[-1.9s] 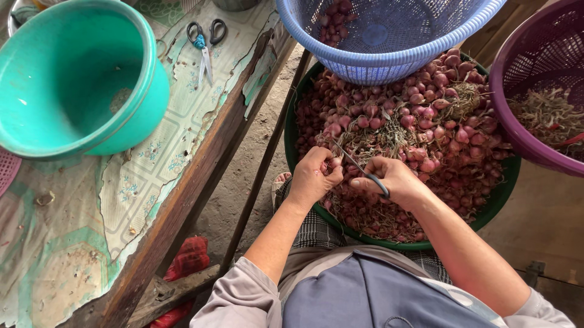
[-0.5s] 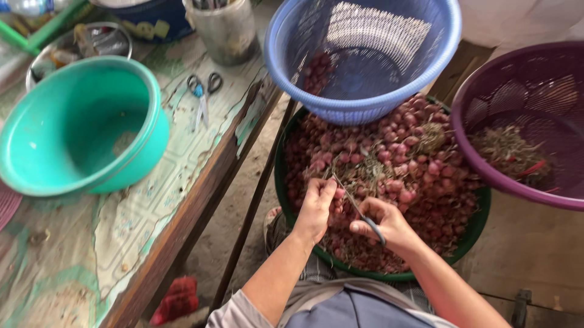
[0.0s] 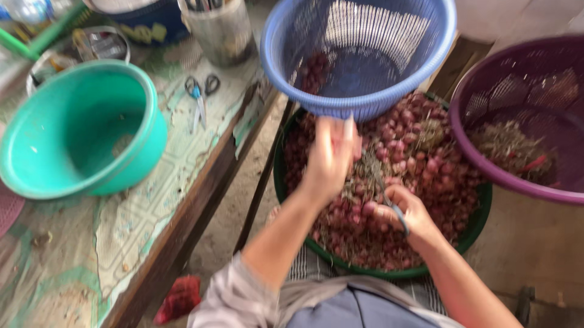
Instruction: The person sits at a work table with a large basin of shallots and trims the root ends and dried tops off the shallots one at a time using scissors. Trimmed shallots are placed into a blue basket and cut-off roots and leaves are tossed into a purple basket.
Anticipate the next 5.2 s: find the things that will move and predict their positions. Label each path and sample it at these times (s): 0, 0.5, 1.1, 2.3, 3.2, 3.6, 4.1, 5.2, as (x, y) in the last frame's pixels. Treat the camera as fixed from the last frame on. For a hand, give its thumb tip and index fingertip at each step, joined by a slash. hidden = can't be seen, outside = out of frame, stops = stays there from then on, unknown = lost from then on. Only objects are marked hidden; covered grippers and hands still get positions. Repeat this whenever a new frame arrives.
dark-handled scissors: (391, 206) (409, 219) (371, 225) (409, 227) (401, 218) (440, 219) (413, 245) (417, 245)
small red shallot: hidden (371, 211) (371, 211) (374, 211) (362, 199) (349, 73) hidden hidden
left hand: (349, 126)/(347, 126) (341, 211)/(340, 202) (345, 208)/(341, 207) (375, 216)/(362, 211) (373, 200)/(363, 191) (393, 191)/(383, 180) (372, 217)/(365, 214) (370, 219)/(370, 217)
right hand: (375, 208)/(382, 205) (403, 235)/(404, 225) (362, 234)/(373, 232) (403, 243)/(407, 235) (397, 233)/(397, 222) (432, 233)/(432, 222) (414, 265)/(413, 256) (412, 262)/(426, 254)

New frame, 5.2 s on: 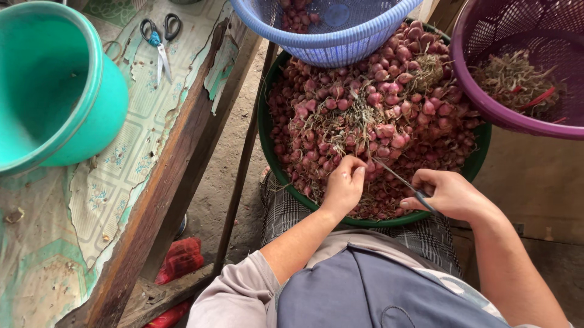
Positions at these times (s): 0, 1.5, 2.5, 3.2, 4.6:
dark-handled scissors: (411, 189) (391, 186) (426, 188) (397, 180) (412, 155)
handful of red shallots: (360, 169) (341, 173) (341, 168) (328, 149) hidden
left hand: (363, 167)/(362, 164) (359, 173)/(348, 163) (356, 164)/(352, 161) (342, 147)/(342, 148) (350, 126)/(351, 118)
right hand: (405, 206)/(419, 197) (386, 206)/(392, 191) (419, 205)/(425, 194) (394, 200)/(397, 190) (432, 168)/(402, 166)

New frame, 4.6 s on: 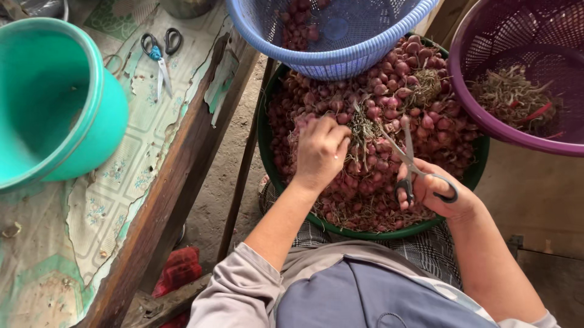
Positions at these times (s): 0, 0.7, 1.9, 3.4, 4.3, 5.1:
dark-handled scissors: (411, 167) (360, 156) (395, 186) (366, 176) (365, 162) (376, 178)
handful of red shallots: hidden hidden hidden (343, 166) (351, 169) (351, 179)
left hand: (349, 137)/(350, 129) (363, 156)/(364, 158) (343, 153)/(343, 149) (344, 158)/(343, 159) (355, 161)/(361, 160) (349, 165)/(346, 166)
right hand: (431, 180)/(401, 176) (418, 159)/(423, 152) (399, 202)/(394, 190) (364, 186)/(365, 181) (359, 178)/(363, 153) (371, 193)/(380, 182)

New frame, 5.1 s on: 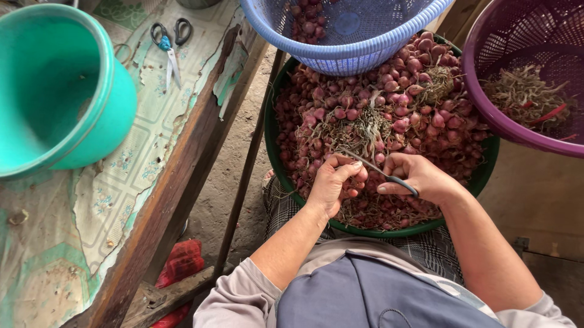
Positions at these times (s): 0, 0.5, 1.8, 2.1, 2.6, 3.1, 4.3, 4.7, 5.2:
dark-handled scissors: (383, 175) (378, 143) (410, 160) (389, 125) (386, 152) (382, 136) (374, 181) (372, 180) (362, 176)
handful of red shallots: (358, 176) (354, 167) outside hidden hidden hidden hidden hidden hidden
left hand: (356, 162)/(353, 162) (365, 157)/(367, 157) (365, 30)/outside (342, 108)/(339, 87) (350, 148)/(341, 130) (339, 132)/(328, 116) (342, 140)/(338, 134) (341, 127)/(341, 127) (342, 120)/(341, 121)
right hand: (377, 190)/(386, 179) (372, 156)/(380, 138) (397, 172)/(400, 157) (374, 148)/(401, 119) (389, 164)/(394, 133) (365, 146)/(389, 121) (372, 194)/(371, 188) (373, 190)/(370, 187) (368, 178)/(357, 184)

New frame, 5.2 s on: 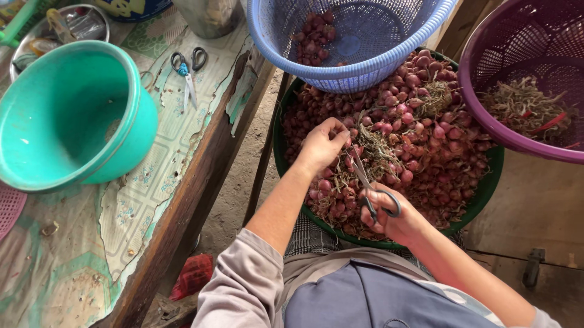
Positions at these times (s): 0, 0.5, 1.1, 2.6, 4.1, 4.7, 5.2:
dark-handled scissors: (368, 187) (358, 175) (388, 181) (390, 187) (390, 164) (407, 161) (379, 194)
handful of red shallots: (345, 142) (340, 151) (332, 160) (354, 145) (358, 177) (340, 166) (327, 157)
left hand: (347, 134)/(346, 135) (339, 143)/(340, 146) (335, 139)/(335, 145) (359, 153)/(353, 145) (361, 181)/(359, 178) (340, 156)/(338, 154) (341, 158)/(334, 156)
right hand: (373, 189)/(363, 195) (360, 173)/(355, 181) (388, 184)/(379, 183) (384, 197)/(387, 191) (370, 183)/(380, 160) (391, 175)/(404, 154) (375, 211)/(377, 203)

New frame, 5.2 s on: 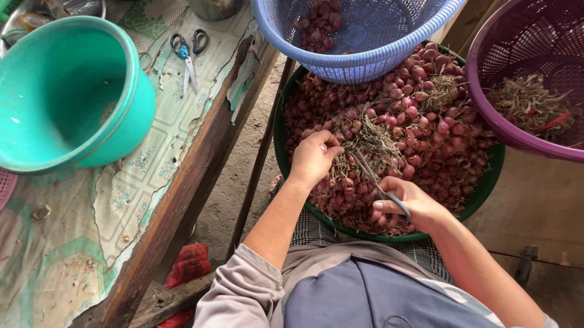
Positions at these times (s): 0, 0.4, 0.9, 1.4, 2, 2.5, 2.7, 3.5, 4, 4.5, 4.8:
dark-handled scissors: (378, 188) (366, 173) (394, 182) (374, 191) (392, 168) (373, 142) (347, 133) (370, 112) (371, 115) (371, 113) (382, 124)
handful of red shallots: (327, 149) (331, 152) (330, 155) (329, 158) (349, 134) hidden hidden hidden hidden hidden hidden
clump of dried shallot tops and roots: (374, 141) (374, 141) (374, 141) (374, 141) (374, 141) (378, 147) (354, 141) (372, 127) (374, 128) (376, 127) (371, 141)
left hand: (341, 150)/(334, 148) (348, 152)/(343, 154) (348, 163)/(348, 155) (342, 158)/(337, 156) (364, 127)/(359, 129) (344, 264)/(345, 238) outside/(347, 327) outside outside/(368, 315) (358, 299)/(368, 289) (345, 241)/(352, 233)
right hand: (374, 204)/(375, 196) (357, 184)/(364, 181) (387, 191)/(389, 184) (366, 202)/(371, 196) (379, 179)/(380, 163) (368, 151)/(379, 130) (356, 149)/(353, 117) (370, 131)/(375, 106) (372, 133)/(377, 109) (375, 134)/(378, 111) (367, 138)/(392, 117)

